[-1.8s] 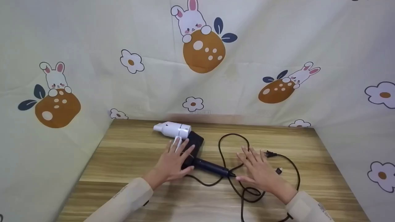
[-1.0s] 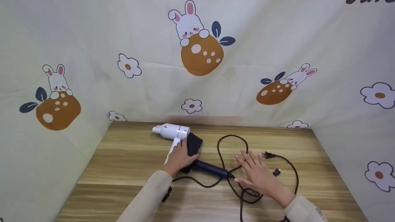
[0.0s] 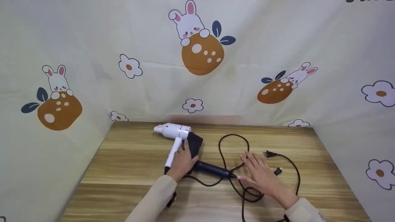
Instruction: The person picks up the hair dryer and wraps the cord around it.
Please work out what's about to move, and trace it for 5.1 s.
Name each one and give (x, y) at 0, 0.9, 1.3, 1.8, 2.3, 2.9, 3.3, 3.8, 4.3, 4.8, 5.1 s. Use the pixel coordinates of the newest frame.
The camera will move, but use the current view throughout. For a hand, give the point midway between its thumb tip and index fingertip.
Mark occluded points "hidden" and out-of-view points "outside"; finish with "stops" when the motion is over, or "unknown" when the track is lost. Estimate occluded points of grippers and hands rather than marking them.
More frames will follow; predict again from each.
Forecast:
black hair dryer: (193, 158) (189, 156) (190, 158) (194, 158) (192, 168) (189, 164) (187, 162) (183, 162) (186, 171) (188, 174) (187, 167)
left hand: (189, 149) (183, 146) (184, 147) (189, 145) (190, 152) (185, 153) (182, 150) (181, 149) (186, 155) (185, 161) (182, 157)
right hand: (238, 167) (249, 166) (247, 167) (235, 170) (233, 168) unknown

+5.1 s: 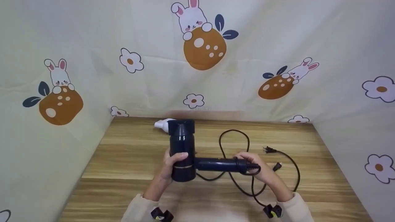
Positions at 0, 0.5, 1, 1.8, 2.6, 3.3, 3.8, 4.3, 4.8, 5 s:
black hair dryer: (189, 162) (187, 155) (187, 155) (193, 169) (193, 159) (188, 152) (189, 154) (191, 160) (194, 166) (196, 168)
left hand: (184, 151) (181, 145) (183, 142) (193, 154) (188, 148) (183, 141) (185, 141) (190, 147) (193, 151) (194, 153)
right hand: (233, 163) (227, 167) (234, 172) (236, 168) (236, 162) (228, 168) (236, 174) (238, 162) (239, 163) (237, 165)

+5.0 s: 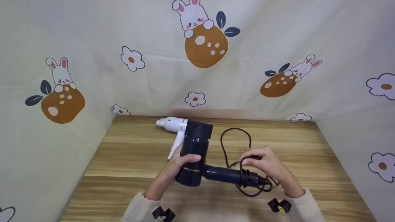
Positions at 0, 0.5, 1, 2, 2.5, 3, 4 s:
black hair dryer: (197, 166) (197, 166) (198, 162) (181, 151) (189, 156) (196, 167) (196, 157)
left hand: (196, 151) (195, 152) (194, 150) (177, 138) (186, 144) (196, 152) (190, 146)

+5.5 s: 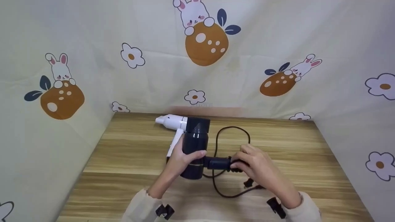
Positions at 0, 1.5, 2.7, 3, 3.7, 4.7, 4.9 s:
black hair dryer: (199, 160) (196, 156) (193, 152) (196, 157) (201, 164) (202, 157) (201, 154)
left hand: (198, 144) (192, 143) (190, 139) (195, 142) (204, 149) (198, 145) (195, 141)
right hand: (229, 166) (230, 166) (226, 180) (230, 173) (228, 168) (226, 169) (223, 171)

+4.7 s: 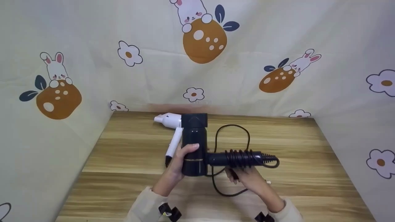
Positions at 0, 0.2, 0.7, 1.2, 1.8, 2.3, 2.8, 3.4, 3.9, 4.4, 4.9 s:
black hair dryer: (201, 157) (200, 154) (200, 152) (203, 156) (207, 161) (215, 157) (241, 146) (273, 137) (285, 135) (285, 132) (285, 131)
left hand: (196, 144) (193, 141) (195, 138) (200, 140) (210, 145) (209, 142) (199, 148) (192, 152) (193, 156) stops
right hand: (225, 168) (222, 170) (224, 169) (224, 168) (224, 176) (227, 172) (249, 163) (275, 154) (283, 152) (281, 146) (283, 146)

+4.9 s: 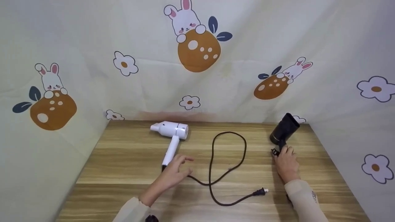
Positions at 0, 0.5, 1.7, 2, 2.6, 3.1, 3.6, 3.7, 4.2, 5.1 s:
white hair dryer: (175, 134) (175, 134) (175, 134) (175, 134) (175, 134) (175, 135) (175, 135) (175, 134) (181, 127) (185, 122)
left hand: (191, 167) (193, 167) (189, 164) (187, 160) (171, 144) (172, 148) (170, 149) (171, 148) (179, 140) (191, 136)
right hand: (279, 152) (278, 153) (282, 150) (273, 150) (246, 163) (237, 170) (237, 174) (237, 174) (235, 171) (224, 174)

